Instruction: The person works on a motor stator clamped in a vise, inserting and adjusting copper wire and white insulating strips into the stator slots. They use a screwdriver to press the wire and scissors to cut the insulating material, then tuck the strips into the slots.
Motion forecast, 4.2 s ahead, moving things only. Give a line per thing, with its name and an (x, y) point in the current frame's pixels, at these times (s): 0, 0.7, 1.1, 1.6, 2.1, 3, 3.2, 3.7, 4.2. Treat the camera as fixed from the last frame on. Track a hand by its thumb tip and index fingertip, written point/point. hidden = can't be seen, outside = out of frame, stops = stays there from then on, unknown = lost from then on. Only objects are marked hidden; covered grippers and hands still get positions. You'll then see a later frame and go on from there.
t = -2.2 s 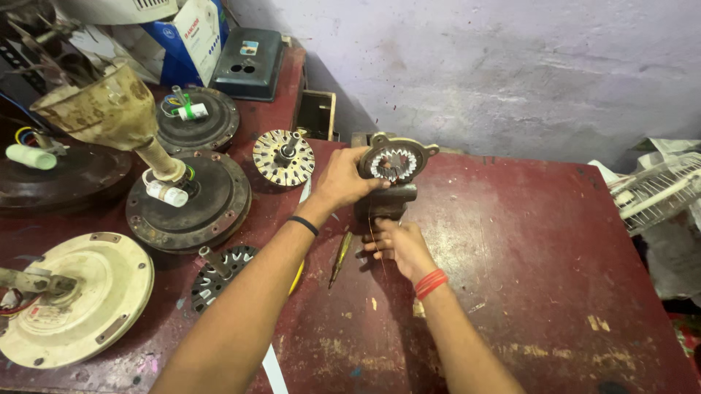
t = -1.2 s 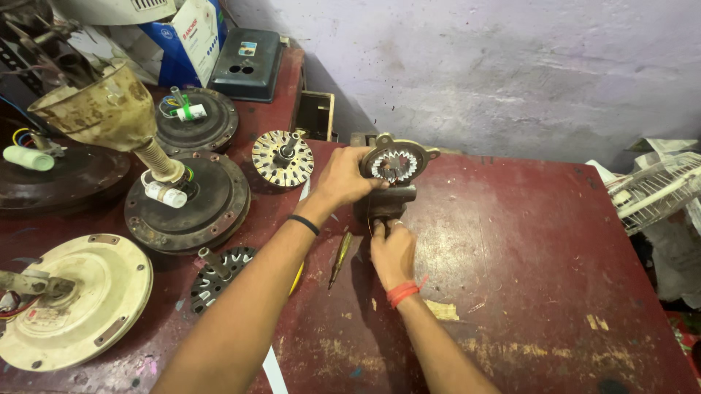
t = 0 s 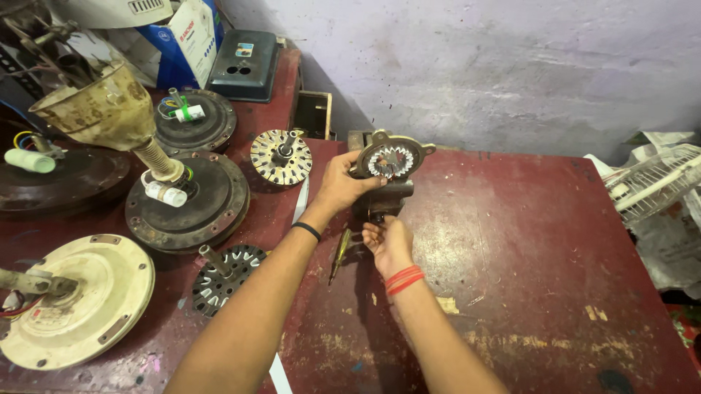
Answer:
screwdriver with yellowish-brown handle: (342, 252) (342, 252) (342, 252) (342, 252) (342, 252) (342, 252) (342, 252) (360, 243) (407, 201)
right hand: (387, 221)/(380, 221) (382, 215)/(378, 214) (383, 215)/(379, 215) (386, 220)/(381, 219) (382, 216)/(377, 216) (381, 218)/(378, 219) (383, 218)/(382, 223) (356, 251)/(360, 248) (401, 203)/(414, 184)

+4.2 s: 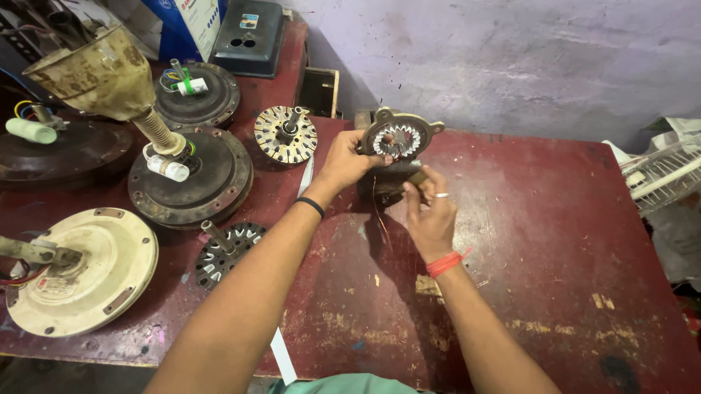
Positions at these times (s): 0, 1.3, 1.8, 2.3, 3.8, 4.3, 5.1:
screwdriver with yellowish-brown handle: (414, 183) (439, 215) (435, 214) (439, 214) (406, 195) (354, 207) (339, 202)
right hand: (407, 184)/(422, 165) (383, 204)/(398, 203) (383, 197)/(387, 204) (442, 223)/(442, 208) (391, 198)/(409, 189) (358, 213)/(358, 200) (329, 199)/(340, 194)

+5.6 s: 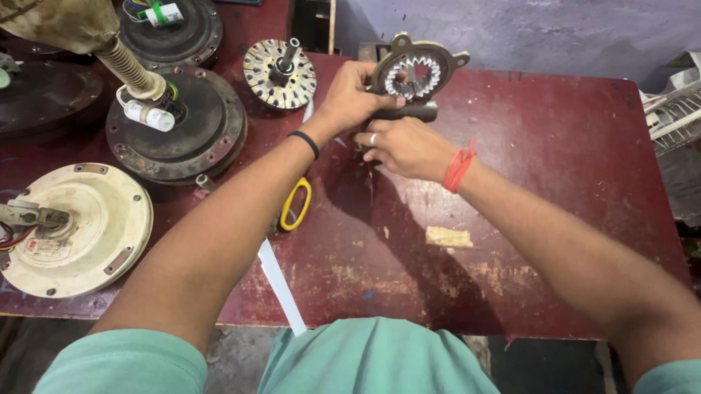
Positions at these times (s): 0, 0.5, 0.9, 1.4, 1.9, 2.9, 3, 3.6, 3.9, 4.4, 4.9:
screwdriver with yellowish-brown handle: hidden hidden hidden hidden (409, 127) (423, 133) (420, 137) (422, 138) (424, 140) (431, 137) (473, 181)
left hand: (402, 103)/(403, 81) (389, 99)/(402, 77) (392, 95)/(400, 76) (393, 96)/(400, 76) (403, 101)/(406, 81) (405, 102)/(409, 80) (405, 101)/(407, 80) (406, 101)/(410, 79) (404, 100)/(408, 78) (408, 98)/(399, 57) (384, 142)/(384, 141)
right hand: (369, 158)/(359, 144) (368, 148)/(358, 139) (369, 145)/(360, 130) (374, 143)/(366, 128) (401, 137)/(406, 121) (428, 126)/(431, 113) (434, 129)/(437, 116) (436, 130)/(425, 119) (439, 131)/(429, 121) (445, 128)/(438, 130) (476, 153)/(500, 142)

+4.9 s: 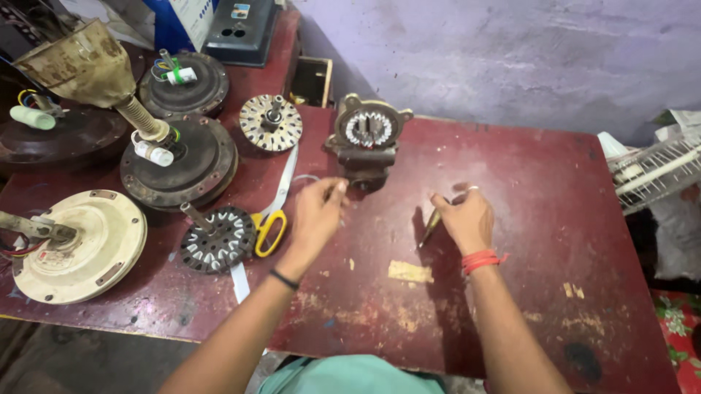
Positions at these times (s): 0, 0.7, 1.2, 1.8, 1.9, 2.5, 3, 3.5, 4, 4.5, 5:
thin copper wire: (340, 195) (340, 195) hidden hidden hidden (358, 185) (376, 176) (370, 198) (388, 144) (390, 154) (380, 147)
left hand: (344, 185)/(347, 184) (329, 184)/(320, 157) (360, 160)/(366, 137) (348, 224)/(349, 207) (343, 222)/(336, 204) (365, 146)/(365, 123) (365, 148)/(364, 128) (365, 151)/(365, 134) stops
right hand: (435, 197)/(457, 188) (376, 146)/(372, 126) (377, 145)/(372, 122) (400, 151)/(415, 123) (395, 164)/(400, 146) (353, 186)/(356, 176) (375, 172)/(377, 169) (374, 202)/(377, 192) (382, 141)/(390, 145) (394, 151)/(398, 145) (381, 146)/(384, 131)

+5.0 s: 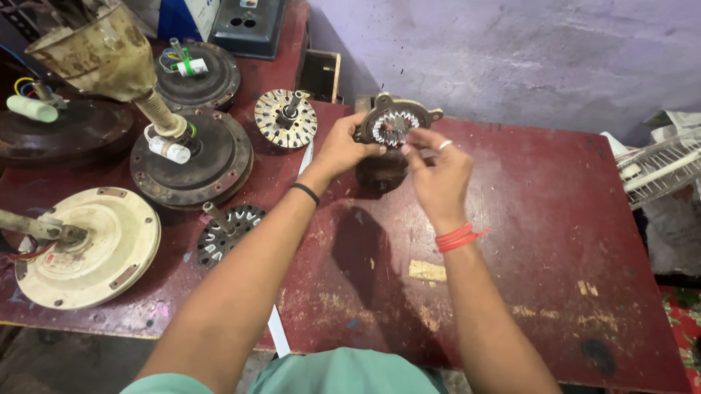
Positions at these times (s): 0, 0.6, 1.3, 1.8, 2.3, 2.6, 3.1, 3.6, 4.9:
thin copper wire: (403, 144) (394, 135) (385, 138) (383, 161) (395, 152) (403, 146) (397, 146) (397, 147) (384, 153)
left hand: (382, 151)/(386, 127) (369, 99)/(384, 112) (388, 88)/(386, 105) (380, 96)/(384, 109) (375, 93)/(378, 100) (384, 111)/(389, 108) (383, 113)/(389, 116) (381, 114)/(384, 115) (390, 107)/(389, 115)
right hand: (408, 145)/(411, 129) (393, 131)/(400, 129) (385, 140)/(391, 132) (380, 164)/(389, 161) (401, 148)/(400, 152) (407, 142)/(414, 143) (401, 143)/(404, 137) (399, 148)/(403, 145) (385, 146)/(390, 144)

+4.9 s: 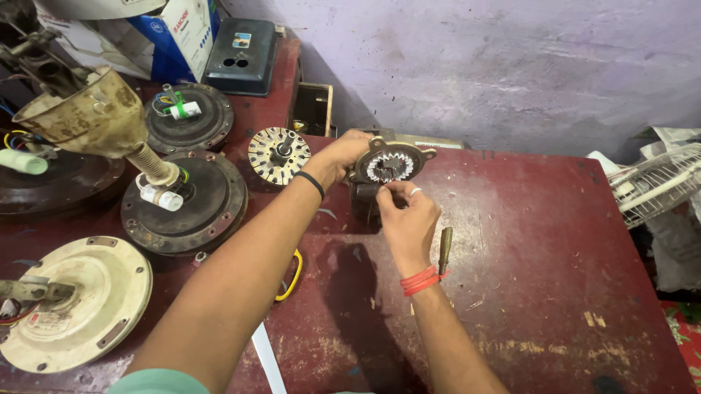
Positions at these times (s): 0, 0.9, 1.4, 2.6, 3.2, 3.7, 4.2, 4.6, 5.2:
thin copper wire: (380, 195) (380, 203) (395, 190) (376, 240) (374, 202) (368, 208) (383, 195) (380, 194) (374, 196)
left hand: (384, 144)/(383, 152) (377, 156)/(378, 159) (356, 154)/(380, 162) (382, 180)/(374, 157) (384, 184)/(377, 155) (381, 183)/(359, 145) (385, 201)/(363, 208) (387, 195)/(378, 202) (378, 231)/(371, 220)
right hand: (381, 188)/(385, 185) (381, 203)/(386, 198) (396, 189)/(404, 191) (396, 183)/(401, 183) (375, 206)/(386, 201) (366, 210)/(373, 206) (441, 141)/(425, 149) (417, 147)/(392, 145) (399, 187)/(384, 150)

